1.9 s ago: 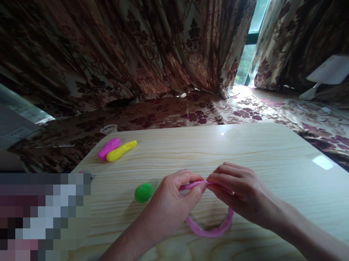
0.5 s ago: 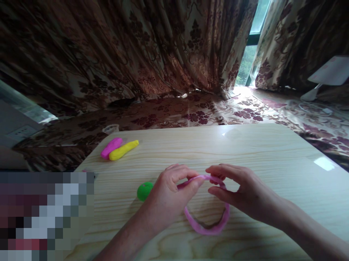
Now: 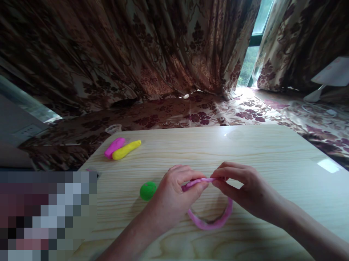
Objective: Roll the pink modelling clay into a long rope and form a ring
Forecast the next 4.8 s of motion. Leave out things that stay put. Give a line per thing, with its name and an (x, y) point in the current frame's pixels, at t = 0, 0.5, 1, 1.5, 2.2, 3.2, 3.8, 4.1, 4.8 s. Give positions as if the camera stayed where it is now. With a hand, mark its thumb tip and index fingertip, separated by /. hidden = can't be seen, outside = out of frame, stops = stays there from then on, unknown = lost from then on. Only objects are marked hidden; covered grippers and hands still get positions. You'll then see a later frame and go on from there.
pink modelling clay ring: (209, 204) (207, 194) (207, 199) (208, 203) (205, 201) (216, 213) (216, 212) (215, 212) (212, 211)
left hand: (206, 182)/(210, 183) (197, 171)/(200, 176) (206, 179)/(211, 186) (203, 178)/(204, 178) (201, 181)/(200, 172) (210, 183)/(215, 184) (208, 182)/(212, 182) (207, 181)/(211, 185) (205, 182)/(208, 173)
right hand: (217, 183)/(213, 187) (219, 181)/(218, 186) (216, 185)/(211, 178) (216, 184)/(210, 179) (221, 182)/(215, 174) (217, 182)/(214, 188) (218, 182)/(212, 181) stops

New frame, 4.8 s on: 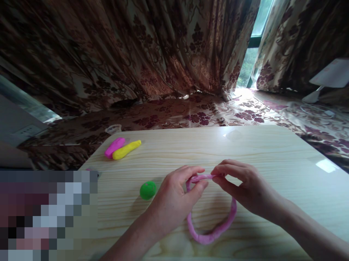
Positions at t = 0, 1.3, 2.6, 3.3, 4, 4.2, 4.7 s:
pink modelling clay ring: (210, 209) (213, 211) (210, 208) (218, 208) (217, 208) (214, 204) (211, 204)
left hand: (204, 182)/(207, 172) (205, 182)/(208, 181) (198, 179)/(202, 176) (201, 183)/(208, 178) (204, 182)/(208, 180) (199, 179)/(201, 170) (202, 182)/(207, 180)
right hand: (217, 178)/(213, 181) (215, 182)/(210, 185) (218, 179)/(213, 172) (217, 180)/(212, 176) (215, 182)/(210, 181) (218, 180)/(211, 179) (217, 179)/(213, 181)

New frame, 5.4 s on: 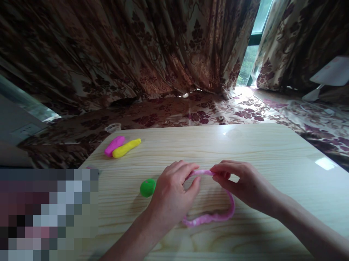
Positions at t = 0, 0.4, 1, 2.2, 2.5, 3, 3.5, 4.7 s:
pink modelling clay ring: (208, 198) (207, 200) (207, 192) (211, 198) (211, 203) (212, 203) (211, 203) (207, 188)
left hand: (198, 177)/(203, 171) (200, 176)/(206, 173) (197, 173)/(202, 171) (199, 174)/(202, 163) (204, 178)/(209, 169) (202, 177)/(207, 177) (203, 178)/(210, 174) (196, 165)/(200, 171)

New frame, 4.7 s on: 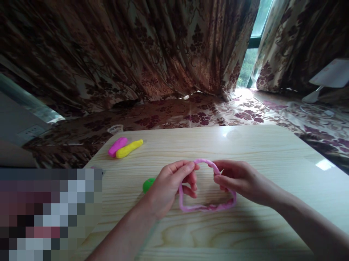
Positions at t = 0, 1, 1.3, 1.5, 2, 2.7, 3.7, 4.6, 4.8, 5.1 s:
pink modelling clay ring: (207, 187) (230, 228) (228, 226) (227, 225) outside outside outside outside outside (231, 243)
left hand: (196, 165)/(200, 171) (211, 232)/(214, 235) (222, 196)/(225, 195) (216, 187)/(217, 187) outside/(214, 255) (167, 257)/(217, 238) (179, 253)/(202, 213) outside/(220, 240) outside/(221, 250) (178, 200)/(222, 179)
right hand: (215, 177)/(211, 176) (260, 253)/(249, 260) outside outside outside outside/(189, 227) outside outside/(185, 244) outside/(216, 220) outside/(251, 214)

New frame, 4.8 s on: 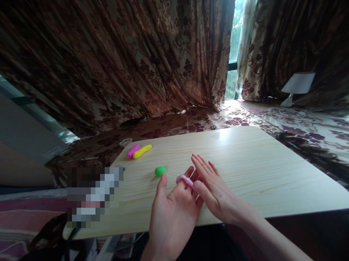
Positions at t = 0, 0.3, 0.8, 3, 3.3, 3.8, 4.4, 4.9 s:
pink modelling clay ring: (191, 183) (198, 168) (188, 185) (181, 194) (182, 193) (186, 185) (188, 189) (189, 193)
left hand: (174, 174)/(192, 166) (173, 145)/(194, 145) (176, 184)/(191, 176) (164, 215)/(176, 200) (167, 206)/(176, 206) (171, 185)/(179, 189) (184, 226)/(188, 200) (185, 224)/(188, 202)
right hand: (194, 187)/(192, 161) (208, 181)/(209, 159) (195, 198)/(189, 178) (204, 201)/(192, 197) (202, 197)/(198, 199) (204, 195)/(197, 197) (203, 224)/(193, 202) (205, 214)/(192, 199)

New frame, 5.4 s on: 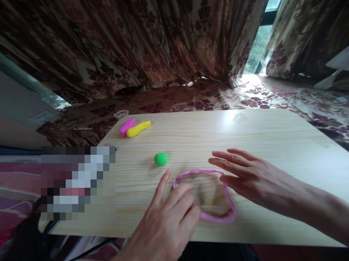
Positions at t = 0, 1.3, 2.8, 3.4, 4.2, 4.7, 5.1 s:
pink modelling clay ring: (204, 196) (209, 191) (213, 186) (211, 187) (211, 189) (215, 199) (211, 202)
left hand: (194, 216)/(201, 214) (204, 237)/(215, 218) (221, 239)/(220, 203) (215, 236)/(218, 205) (219, 213)/(225, 200) (190, 203)/(202, 198) (220, 251)/(226, 224)
right hand: (230, 186)/(220, 183) (240, 249)/(222, 214) (245, 236)/(230, 206) (241, 249)/(226, 210) (230, 178)/(220, 167) (246, 205)/(242, 207) (256, 255)/(235, 225)

